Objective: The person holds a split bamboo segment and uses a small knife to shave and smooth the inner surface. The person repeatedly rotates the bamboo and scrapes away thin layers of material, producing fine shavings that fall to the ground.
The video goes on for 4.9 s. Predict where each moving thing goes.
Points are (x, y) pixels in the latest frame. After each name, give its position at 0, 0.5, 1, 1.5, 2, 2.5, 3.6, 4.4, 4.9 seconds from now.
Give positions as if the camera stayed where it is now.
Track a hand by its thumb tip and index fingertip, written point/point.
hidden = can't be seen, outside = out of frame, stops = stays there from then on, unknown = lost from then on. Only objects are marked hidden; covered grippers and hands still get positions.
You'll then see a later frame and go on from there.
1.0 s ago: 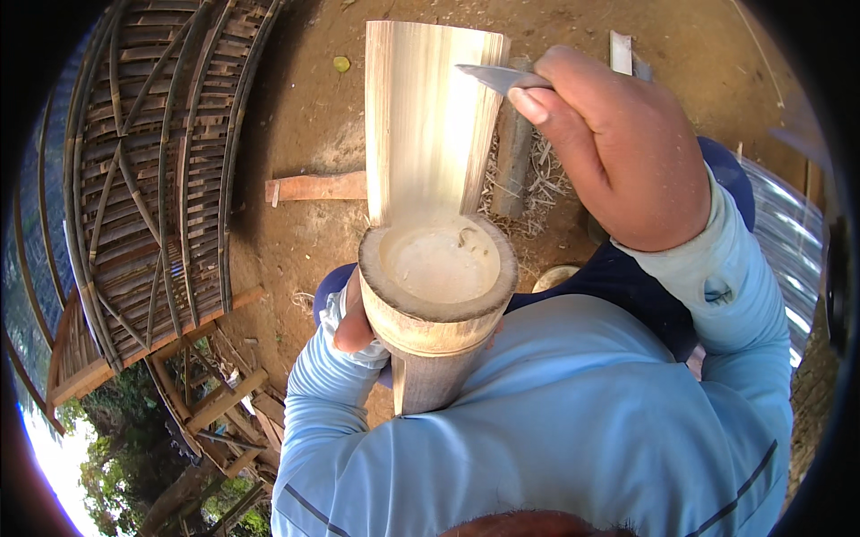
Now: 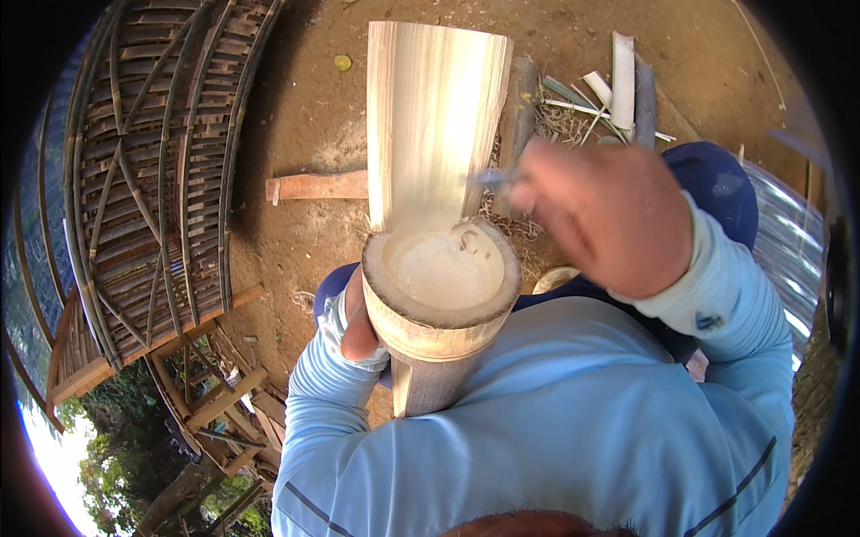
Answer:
split bamboo segment: (438, 235) (441, 233) (444, 233) (442, 233) (441, 228) (432, 234) (425, 259) (433, 261) (434, 257)
small knife with black handle: (508, 177) (493, 125) (500, 158) (505, 207) (500, 114) (508, 212) (619, 107) (599, 178) (582, 187)
left hand: (325, 350)/(458, 232) (325, 353)/(463, 240) (326, 357)/(465, 238) (324, 357)/(461, 239) (335, 346)/(445, 227) (329, 363)/(422, 198) (315, 341)/(473, 205) (377, 372)/(395, 155) (390, 376)/(405, 149)
right hand: (529, 198)/(559, 194) (514, 146)/(542, 142) (525, 179)/(552, 172) (532, 216)/(553, 201) (518, 130)/(546, 132) (531, 228)/(551, 208) (593, 129)/(565, 96) (596, 164)/(555, 135) (604, 176)/(550, 175)

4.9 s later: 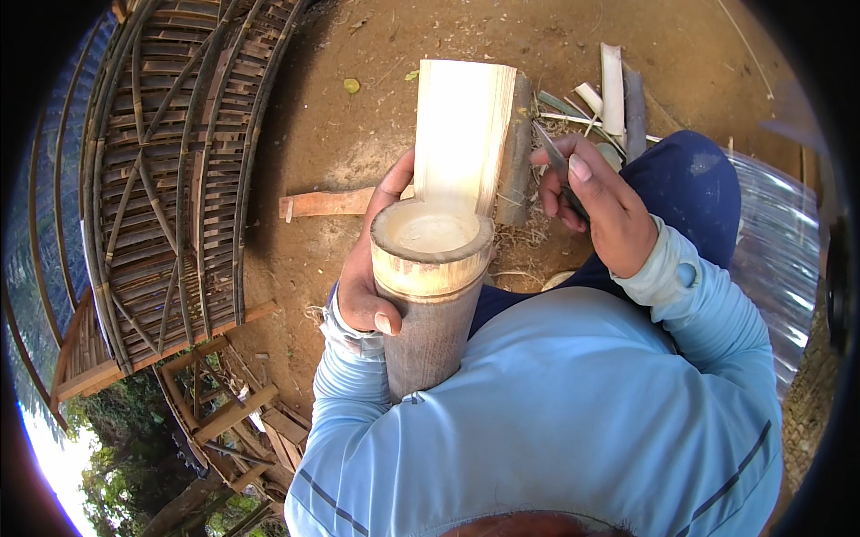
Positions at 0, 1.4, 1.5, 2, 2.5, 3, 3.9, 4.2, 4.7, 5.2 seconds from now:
small knife with black handle: (562, 169) (514, 166) (512, 158) (503, 177) (506, 171) (504, 157) (585, 101) (614, 104) (664, 135) (643, 141)
left hand: (401, 326)/(412, 150) (367, 310)/(466, 204) (365, 309)/(467, 203) (348, 321)/(468, 210) (347, 319)/(470, 207) (346, 322)/(469, 208) (350, 312)/(465, 199) (349, 309)/(464, 194) (358, 305)/(462, 199) (355, 302)/(463, 205)
right hand: (578, 155)/(535, 164) (514, 184)/(535, 159) (507, 180)/(542, 160) (504, 194)/(539, 173) (505, 193)/(543, 174) (502, 179)/(543, 156) (581, 126)/(597, 98) (591, 135)/(609, 87) (700, 96)/(616, 162) (665, 94)/(588, 170)

